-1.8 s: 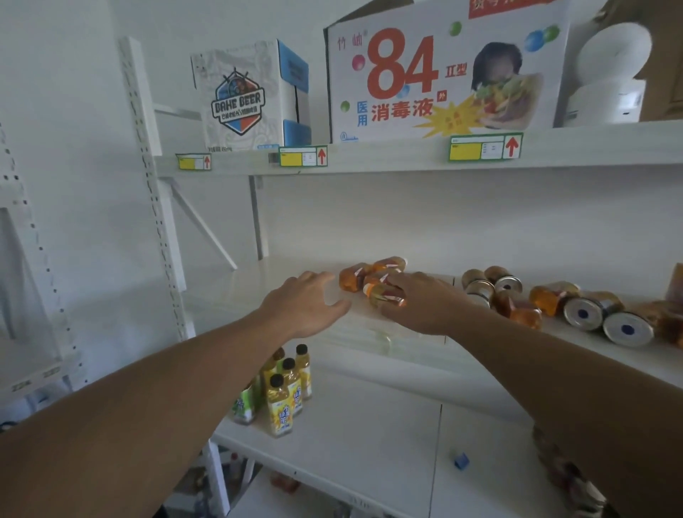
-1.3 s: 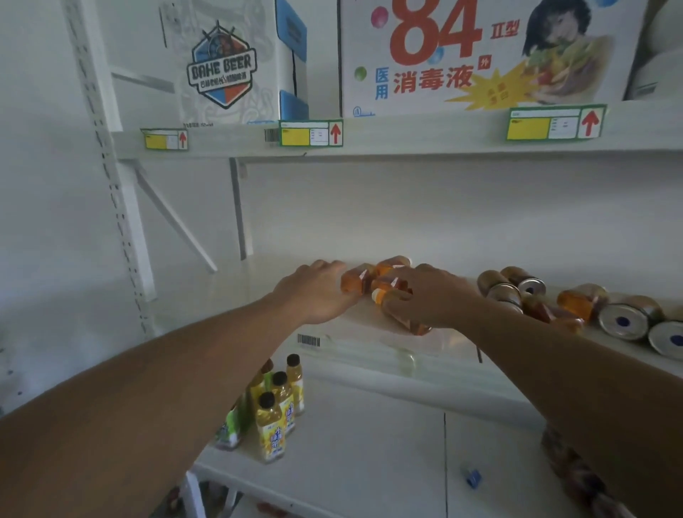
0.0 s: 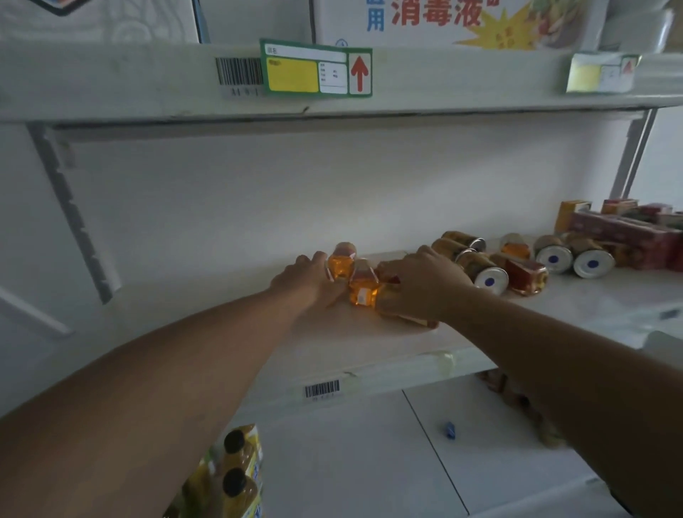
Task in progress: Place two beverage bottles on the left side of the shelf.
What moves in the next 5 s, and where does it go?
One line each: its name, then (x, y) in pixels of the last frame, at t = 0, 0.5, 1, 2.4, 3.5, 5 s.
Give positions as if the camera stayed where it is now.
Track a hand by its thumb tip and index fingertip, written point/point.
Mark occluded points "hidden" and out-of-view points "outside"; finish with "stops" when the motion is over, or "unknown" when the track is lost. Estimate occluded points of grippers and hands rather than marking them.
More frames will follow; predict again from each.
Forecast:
amber tea bottle with white cap: hidden (311, 292) (267, 285) (155, 276) (152, 269) (152, 269)
amber tea bottle with white cap: (403, 307) (400, 308) (337, 290) (189, 271) (185, 265) (185, 265)
left hand: (345, 279)/(324, 262) (322, 296)/(312, 298) (281, 282)/(262, 292) (157, 289)/(158, 269) (158, 308)/(127, 287) (351, 288)/(324, 263)
right hand: (382, 295)/(385, 283) (376, 316)/(387, 288) (311, 283)/(334, 282) (180, 267)/(186, 252) (184, 309)/(211, 270) (383, 297)/(388, 274)

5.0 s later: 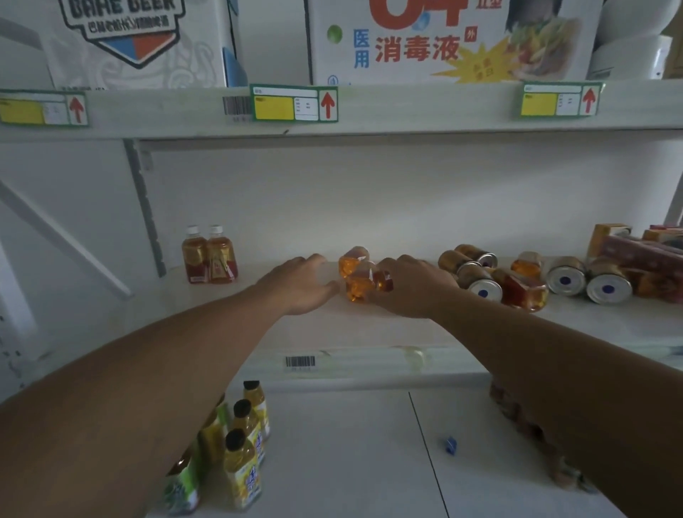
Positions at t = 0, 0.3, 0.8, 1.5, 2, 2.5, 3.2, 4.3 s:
amber tea bottle with white cap: (353, 262) (353, 262) (353, 262) (317, 271) (287, 282) (244, 274) (163, 268) (187, 266)
amber tea bottle with white cap: (361, 284) (361, 284) (356, 283) (345, 288) (336, 291) (297, 265) (211, 263) (211, 263)
left hand: (339, 281)/(324, 260) (320, 276)/(314, 255) (343, 250)/(343, 244) (332, 263)/(329, 263) (312, 271)/(284, 279) (259, 273)/(248, 273) (168, 272)/(161, 262) (186, 272)/(181, 255)
right hand: (365, 292)/(380, 275) (351, 280)/(368, 266) (340, 277)/(359, 265) (332, 280)/(348, 273) (328, 278)/(336, 280) (288, 264)/(298, 263) (206, 268)/(206, 256) (212, 272)/(215, 249)

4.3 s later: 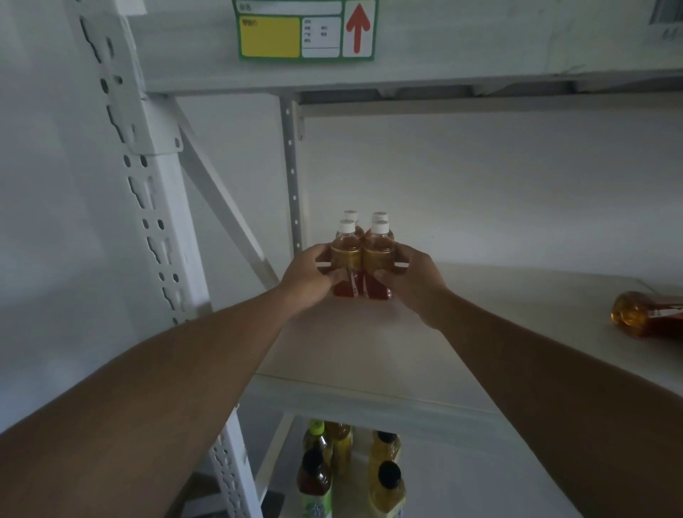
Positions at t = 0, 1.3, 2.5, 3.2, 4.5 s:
amber tea bottle with white cap: (650, 315) (650, 315) (650, 315) (650, 315) (670, 307)
left hand: (349, 270)/(338, 247) (354, 269)/(333, 252) (617, 334)/(549, 284) outside/(674, 296) outside/(657, 307)
right hand: (378, 273)/(380, 243) (371, 272)/(398, 253) (620, 341)/(632, 311) outside outside

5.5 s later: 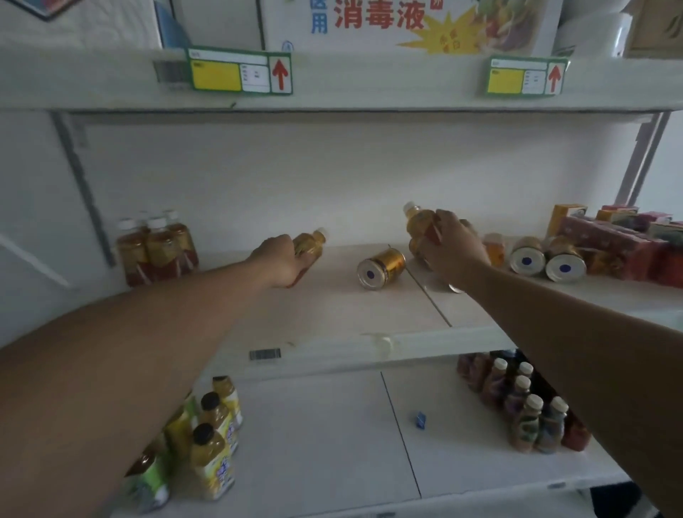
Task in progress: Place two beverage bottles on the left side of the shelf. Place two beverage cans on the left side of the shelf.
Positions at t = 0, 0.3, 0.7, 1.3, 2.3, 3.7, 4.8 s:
amber tea bottle with white cap: (307, 251) (251, 258) (160, 256) (78, 273) (122, 264) stops
amber tea bottle with white cap: (424, 231) (343, 242) (242, 252) (158, 263) (150, 262) stops
left hand: (317, 253)/(292, 264) (264, 255)/(240, 264) (167, 259)/(159, 246) (83, 278)/(83, 270) (119, 271)/(129, 256) (162, 296)/(147, 291) (401, 278)/(376, 255)
right hand: (423, 237)/(434, 221) (335, 235)/(353, 245) (236, 247)/(251, 246) (165, 275)/(168, 259) (150, 278)/(164, 255) (212, 298)/(238, 269) (452, 291)/(459, 278)

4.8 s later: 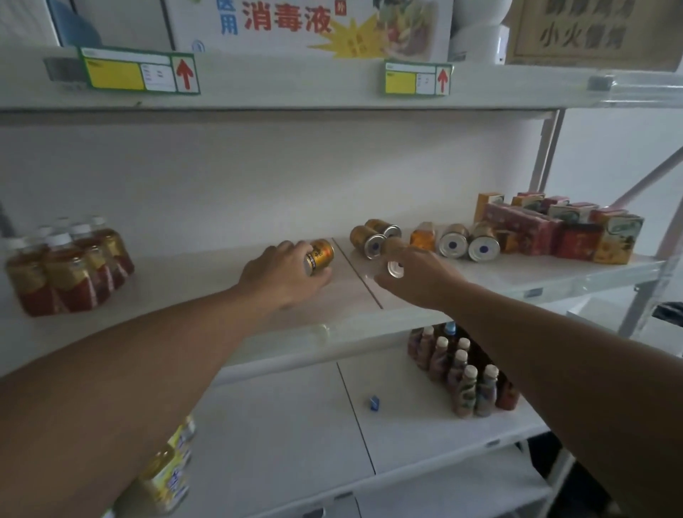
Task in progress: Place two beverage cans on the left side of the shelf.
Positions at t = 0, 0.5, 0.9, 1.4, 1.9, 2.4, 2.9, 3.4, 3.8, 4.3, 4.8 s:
gold beverage can: (318, 256) (328, 247) (325, 255) (298, 234) (231, 242) (168, 268) (155, 254) (164, 253) stops
gold beverage can: (396, 264) (395, 263) (400, 264) (375, 231) (309, 240) (239, 253) (206, 242) (196, 248) stops
left hand: (332, 267)/(311, 248) (337, 249)/(321, 224) (331, 262)/(313, 255) (317, 238)/(297, 233) (242, 235)/(219, 220) (182, 259)/(153, 246) (161, 247)/(144, 242) (171, 246)/(158, 237) (170, 250)/(154, 235) (174, 249)/(136, 226) (169, 249)/(147, 222)
right hand: (380, 276)/(387, 264) (387, 240)/(390, 249) (380, 250)/(394, 249) (370, 221)/(377, 226) (291, 239)/(318, 209) (218, 255)/(243, 222) (188, 242)/(214, 214) (184, 253)/(201, 227) (184, 257)/(200, 229) (179, 254)/(206, 219) (184, 254)/(212, 224)

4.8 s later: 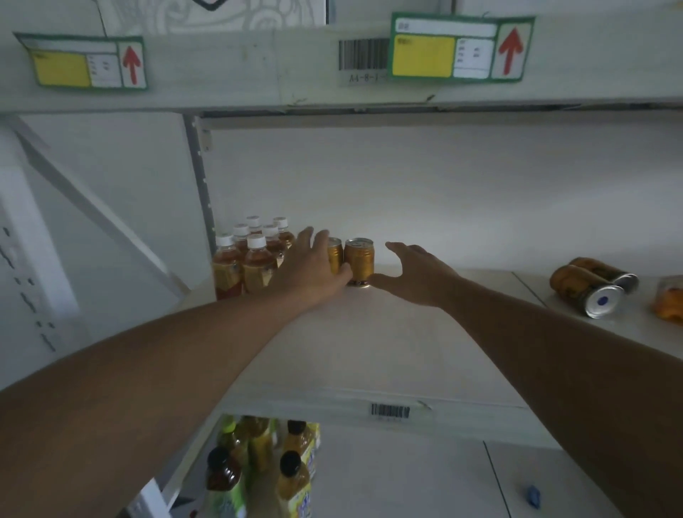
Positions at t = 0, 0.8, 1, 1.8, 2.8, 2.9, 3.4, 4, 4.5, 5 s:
gold beverage can: (586, 292) (586, 292) (586, 292) (586, 292) (588, 298) (577, 295) (551, 275) (516, 275) (440, 291) (369, 280)
gold beverage can: (605, 274) (605, 274) (605, 274) (605, 274) (585, 285) (579, 287) (569, 267) (551, 268) (495, 279) (423, 272)
left hand: (347, 266)/(328, 232) (498, 318)/(454, 278) (576, 324)/(520, 280) (643, 309)/(590, 286) (599, 281)/(564, 287) (593, 283)/(574, 292) (563, 283)/(540, 278) (536, 280)/(484, 250) (461, 295)/(421, 269) (392, 285)/(358, 257)
right hand: (364, 274)/(388, 241) (504, 327)/(515, 296) (579, 336)/(589, 319) outside/(680, 304) (598, 268)/(585, 267) (585, 273)/(575, 270) (575, 280)/(579, 253) (560, 280)/(561, 243) (494, 295)/(500, 260) (415, 285)/(426, 253)

